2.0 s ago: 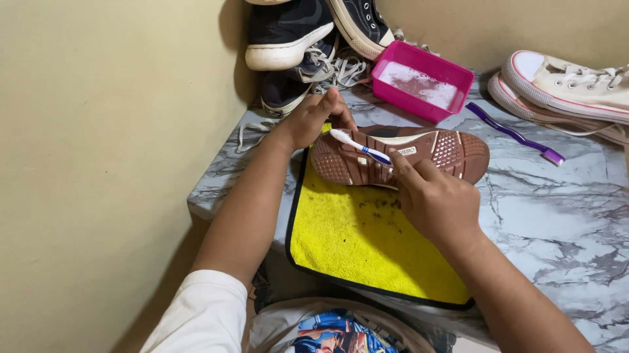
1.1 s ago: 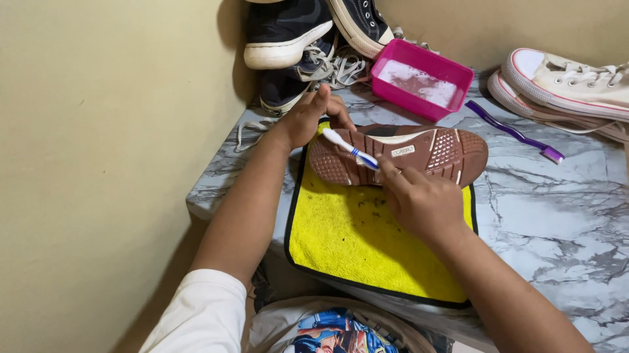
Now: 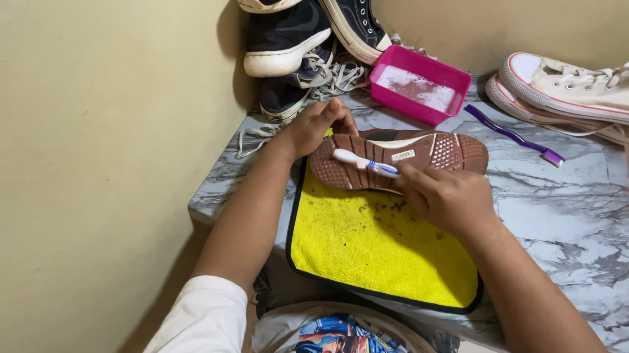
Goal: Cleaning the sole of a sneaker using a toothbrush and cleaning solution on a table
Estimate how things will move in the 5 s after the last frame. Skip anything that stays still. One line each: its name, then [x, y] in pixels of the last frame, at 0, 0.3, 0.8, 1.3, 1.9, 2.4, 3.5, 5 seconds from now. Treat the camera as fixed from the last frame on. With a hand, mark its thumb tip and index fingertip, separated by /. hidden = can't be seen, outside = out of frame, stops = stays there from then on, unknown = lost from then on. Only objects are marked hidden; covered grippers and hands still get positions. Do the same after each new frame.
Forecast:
blue and white toothbrush: [381, 169] [397, 155] [361, 181] [368, 165] [357, 180] [408, 159] [393, 175] [400, 171]
left hand: [339, 96]/[356, 136] [336, 92]/[349, 135] [333, 90]/[354, 138] [332, 89]/[358, 138] [320, 83]/[351, 134] [354, 137]/[356, 136] [351, 147]/[364, 135] [359, 153]/[365, 137]
right hand: [405, 178]/[399, 169] [418, 172]/[413, 158] [393, 193]/[378, 178] [394, 181]/[388, 170] [386, 196]/[374, 182] [448, 165]/[428, 154] [405, 169]/[426, 168] [408, 169]/[436, 170]

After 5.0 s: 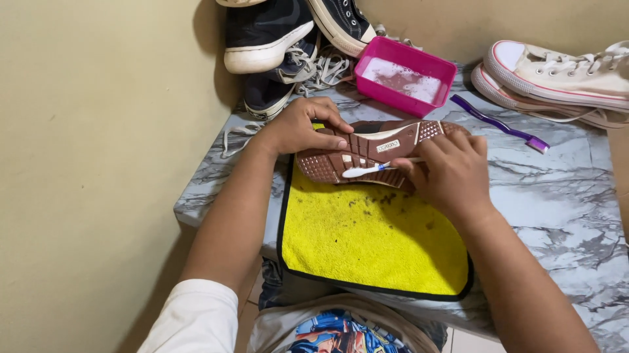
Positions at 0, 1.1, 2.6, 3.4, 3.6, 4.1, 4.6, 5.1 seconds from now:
blue and white toothbrush: [387, 165] [403, 167] [437, 157] [424, 157] [423, 161] [416, 168] [415, 162] [414, 160]
left hand: [345, 147]/[350, 131] [347, 139]/[351, 130] stops
right hand: [395, 162]/[423, 162] [408, 164]/[438, 161] [445, 155]/[469, 149] [430, 157]/[453, 152] [431, 161]/[452, 152] [423, 167]/[449, 158] [422, 153]/[447, 151] [423, 152]/[447, 150]

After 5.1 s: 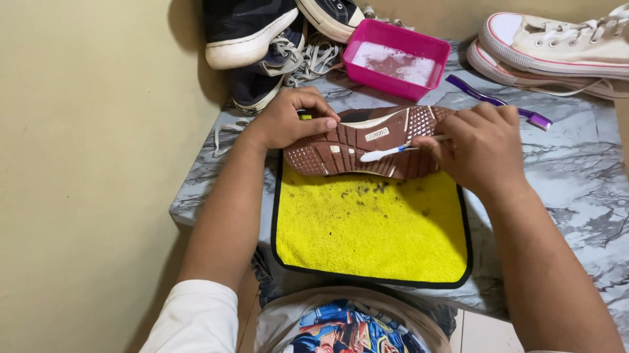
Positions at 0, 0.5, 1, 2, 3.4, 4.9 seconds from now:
blue and white toothbrush: [407, 146] [391, 160] [390, 156] [386, 158] [380, 152] [422, 129]
right hand: [416, 137]/[441, 133] [400, 149]/[427, 145] [396, 152]/[428, 150] [393, 147]/[417, 143] [387, 150]/[414, 146] [429, 124]/[451, 128]

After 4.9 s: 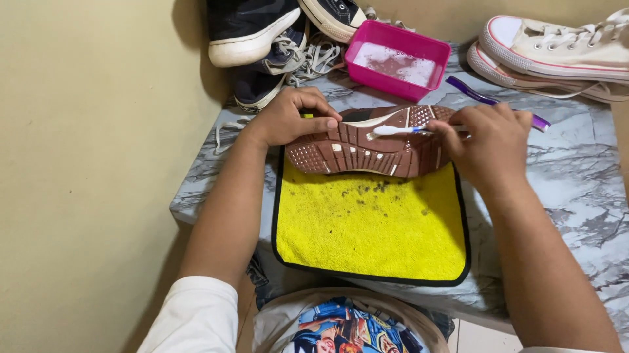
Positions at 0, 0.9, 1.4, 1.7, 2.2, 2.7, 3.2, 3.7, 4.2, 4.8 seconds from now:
blue and white toothbrush: [423, 129] [484, 115] [485, 124] [462, 137] [438, 153] [441, 159] [443, 159] [452, 154] [470, 147] [492, 135]
right hand: [429, 125]/[451, 129] [492, 110]/[510, 118] [491, 118]/[506, 124] [470, 134]/[487, 134] [444, 153]/[457, 143] [446, 157]/[465, 147] [449, 158]/[460, 145] [459, 154]/[480, 145] [476, 146]/[496, 139] [498, 126]/[515, 136]

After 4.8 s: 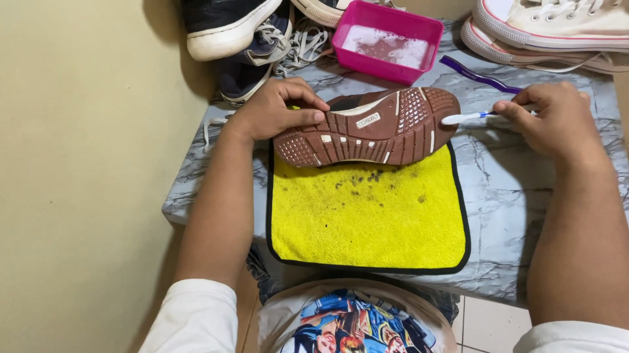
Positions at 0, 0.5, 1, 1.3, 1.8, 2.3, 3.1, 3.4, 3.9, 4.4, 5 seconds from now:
brown-soled sneaker: [367, 127] [367, 126] [366, 124] [364, 125] [364, 124] [364, 125] [365, 125] [365, 125] [365, 126] [365, 127] [378, 82]
blue and white toothbrush: [489, 114] [494, 102] [504, 95] [484, 99] [492, 91] [501, 95] [492, 104] [477, 128] [469, 101] [451, 107] [463, 86]
left hand: [323, 119]/[327, 109] [324, 118]/[326, 108] [323, 117]/[325, 108] [323, 118]/[325, 108] [323, 119]/[325, 108] [323, 119]/[325, 109] [323, 119]/[325, 109] [322, 119]/[326, 109] [318, 104]/[327, 99] [314, 91]/[324, 97] [330, 72]/[338, 79]
right hand: [496, 105]/[514, 114] [502, 92]/[519, 106] [514, 84]/[536, 115] [493, 89]/[514, 115] [500, 83]/[522, 111] [510, 86]/[533, 115] [500, 95]/[519, 109] [481, 120]/[497, 125] [451, 114]/[472, 116] [439, 117]/[450, 122] [430, 120]/[428, 83]

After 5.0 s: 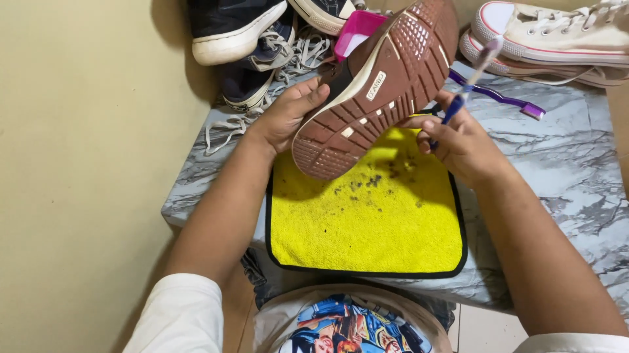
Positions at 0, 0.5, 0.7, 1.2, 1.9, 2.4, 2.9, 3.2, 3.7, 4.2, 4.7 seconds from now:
brown-soled sneaker: [378, 90] [395, 94] [392, 97] [387, 118] [377, 105] [374, 82] [394, 106] [387, 117] [376, 125] [384, 120] [383, 124]
blue and white toothbrush: [462, 96] [466, 80] [456, 78] [470, 75] [481, 59] [540, 59] [575, 77] [530, 65] [493, 68] [452, 58] [431, 47]
left hand: [333, 79]/[340, 86] [357, 105]/[345, 84] [355, 107]/[352, 84] [358, 131]/[352, 76] [303, 56]/[317, 52] [308, 65]/[305, 58] [308, 88]/[318, 90] [315, 103]/[326, 92] [307, 115]/[325, 92] stops
right hand: [429, 128]/[427, 92] [422, 116]/[431, 83] [424, 112]/[419, 87] [428, 109]/[415, 86] [444, 126]/[438, 86] [459, 100]/[490, 88] [515, 84]/[523, 91] [484, 90]/[496, 96] [466, 96]/[473, 101] [479, 90]/[475, 82] [458, 52]/[456, 49]

